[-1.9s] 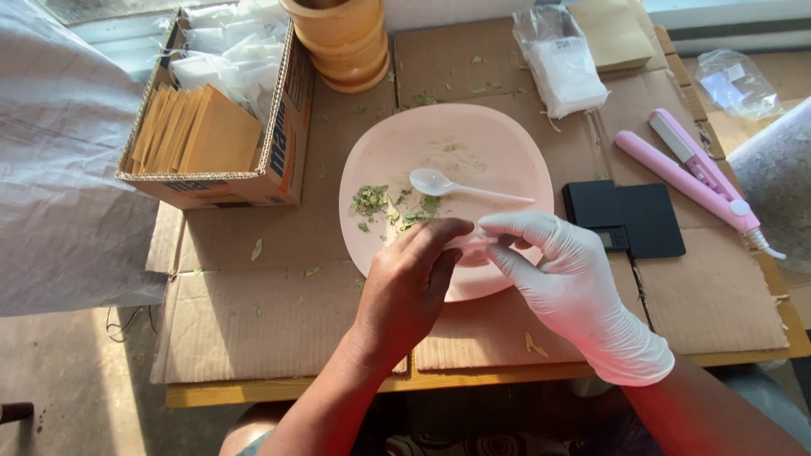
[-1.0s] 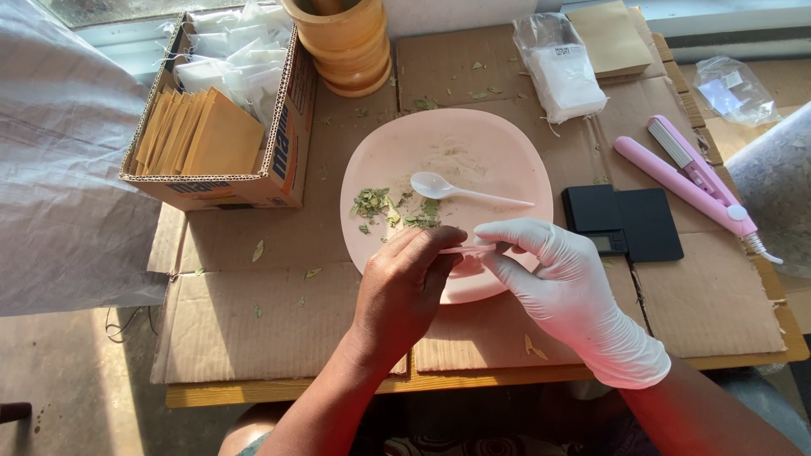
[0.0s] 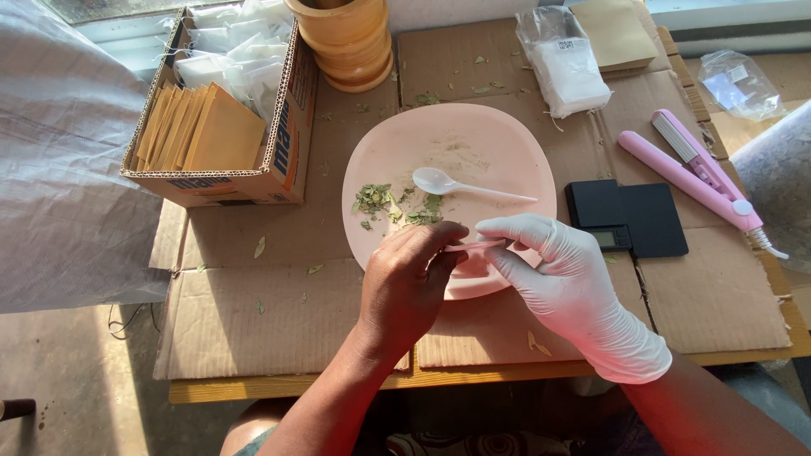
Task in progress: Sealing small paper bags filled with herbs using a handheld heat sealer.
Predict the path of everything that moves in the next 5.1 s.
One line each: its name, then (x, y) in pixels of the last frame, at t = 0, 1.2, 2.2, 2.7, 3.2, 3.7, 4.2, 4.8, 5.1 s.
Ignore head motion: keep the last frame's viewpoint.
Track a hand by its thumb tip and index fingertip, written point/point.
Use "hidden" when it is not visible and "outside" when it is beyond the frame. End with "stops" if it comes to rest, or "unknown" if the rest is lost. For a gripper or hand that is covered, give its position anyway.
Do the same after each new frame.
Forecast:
small white paper bag of herbs: (473, 257) (475, 248) (476, 247) (474, 248) (475, 250) (475, 249) (480, 251) (603, 175) (612, 172)
left hand: (461, 249)/(465, 232) (458, 246)/(458, 221) (461, 245)/(457, 221) (468, 253)/(466, 228) (454, 248)/(451, 222) (458, 248)/(454, 219) (464, 249)/(456, 225) (446, 243)/(445, 229) (444, 243)/(443, 229)
right hand: (490, 249)/(476, 228) (486, 248)/(480, 216) (486, 246)/(479, 217) (483, 248)/(472, 224) (490, 244)/(484, 217) (494, 243)/(486, 220) (489, 240)/(488, 214) (638, 163)/(634, 132) (644, 162)/(644, 126)

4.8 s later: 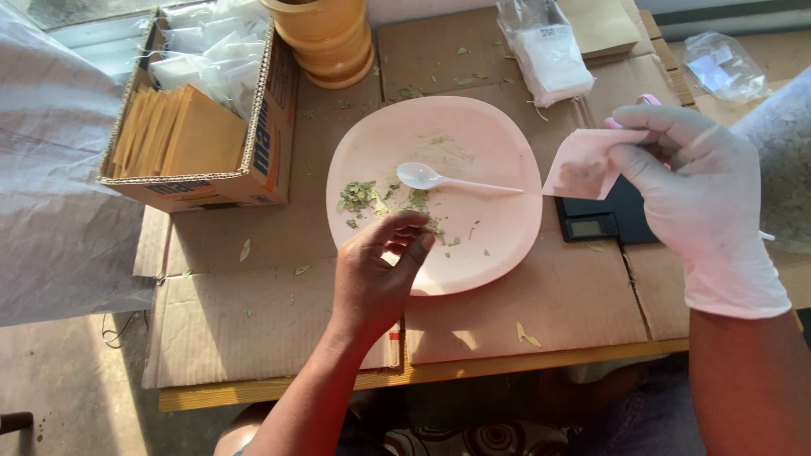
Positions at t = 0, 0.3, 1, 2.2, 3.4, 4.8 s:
small white paper bag of herbs: (585, 163) (595, 160) (454, 238) (451, 237) (473, 248) (588, 176)
left hand: (430, 238)/(428, 224) (428, 238)/(427, 224) (439, 244)/(438, 236) (434, 243)/(434, 236) (458, 250)/(454, 249) (419, 239)/(420, 235)
right hand: (620, 150)/(615, 118) (626, 149)/(625, 112) (542, 209)/(529, 182) (623, 210)/(599, 203) (497, 237)/(487, 230) (617, 157)/(601, 144)

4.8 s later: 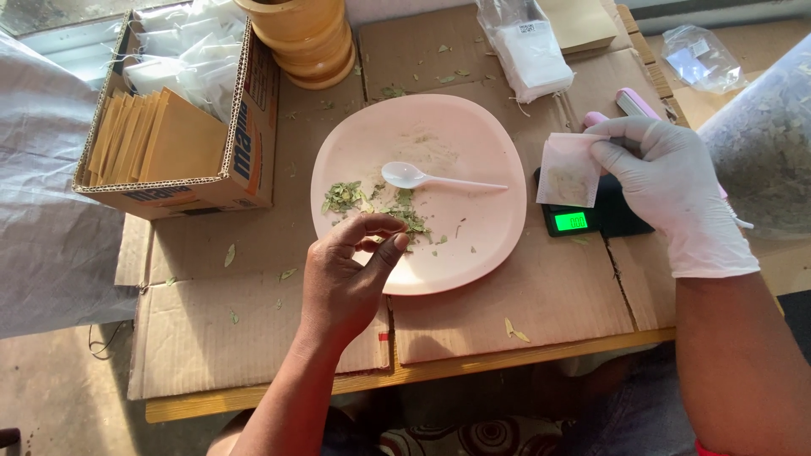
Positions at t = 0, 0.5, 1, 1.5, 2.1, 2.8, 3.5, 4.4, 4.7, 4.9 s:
small white paper bag of herbs: (570, 170) (568, 171) (566, 172) (566, 172) (566, 172) (566, 172) (566, 172) (565, 174) (564, 174) (535, 165)
right hand: (598, 150)/(582, 137) (593, 151)/(582, 133) (599, 149)/(590, 119) (639, 123)/(621, 102) (638, 121)/(623, 104) (633, 124)/(618, 110) (632, 126)/(616, 115) (581, 145)/(566, 137) (597, 138)/(575, 128) (573, 158)/(560, 144)

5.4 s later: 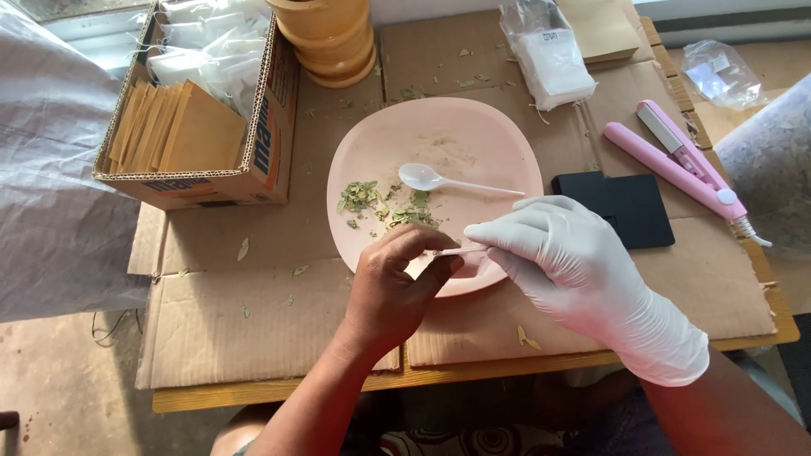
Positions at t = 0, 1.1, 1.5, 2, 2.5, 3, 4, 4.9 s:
small white paper bag of herbs: (461, 260) (389, 270) (365, 253) (372, 253) (409, 263) (430, 283) stops
pink handheld heat sealer: (677, 161) (677, 161) (677, 161) (679, 154) (540, 211) (477, 261) (481, 264) (483, 265)
left hand: (460, 256)/(454, 254) (382, 259)/(377, 250) (352, 233)/(356, 227) (359, 233)/(361, 226) (400, 248)/(400, 239) (419, 262)/(423, 255) (423, 268)/(404, 236) (423, 267)/(407, 239)
right hand: (492, 245)/(474, 230) (535, 213)/(517, 188) (681, 167)/(698, 125) (680, 186)/(693, 145) (546, 254)/(518, 193) (477, 292)/(474, 229) (479, 292)/(476, 237) (479, 291)/(475, 244)

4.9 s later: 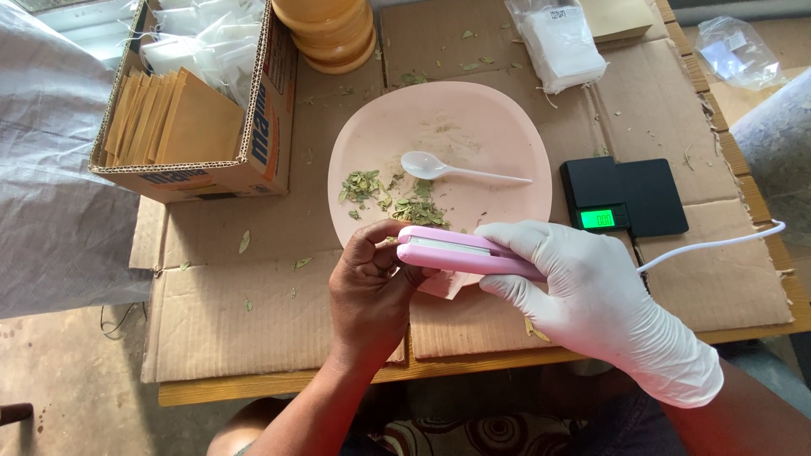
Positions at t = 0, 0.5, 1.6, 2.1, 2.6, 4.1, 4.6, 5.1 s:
pink handheld heat sealer: (490, 256) (491, 257) (488, 256) (498, 257) (508, 253) stops
left hand: (428, 259)/(410, 229) (432, 261)/(411, 234) (426, 263)/(419, 230) (448, 266)/(438, 236) (457, 278)/(461, 254) (461, 273)/(452, 279) (460, 276)/(440, 285) (462, 277)/(456, 275)
right hand: (486, 282)/(481, 234) (487, 278)/(481, 239) (481, 276)/(483, 229) (465, 272)/(476, 246) (476, 264)/(464, 240) (479, 263)/(472, 246) (478, 263)/(481, 245) (478, 263)/(484, 252)

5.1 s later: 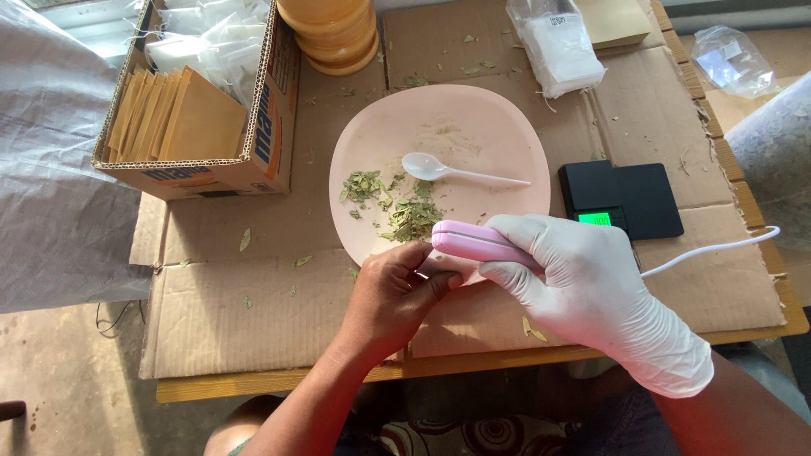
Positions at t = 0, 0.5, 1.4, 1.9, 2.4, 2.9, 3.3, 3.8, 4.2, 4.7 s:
left hand: (461, 276)/(456, 274) (459, 277)/(445, 284) (460, 278)/(423, 291) (461, 279)/(421, 291) (461, 283)/(447, 284) (461, 283)/(442, 287) (462, 282)/(448, 283) (464, 283)/(453, 279) (463, 283)/(455, 277) (464, 283)/(448, 285)

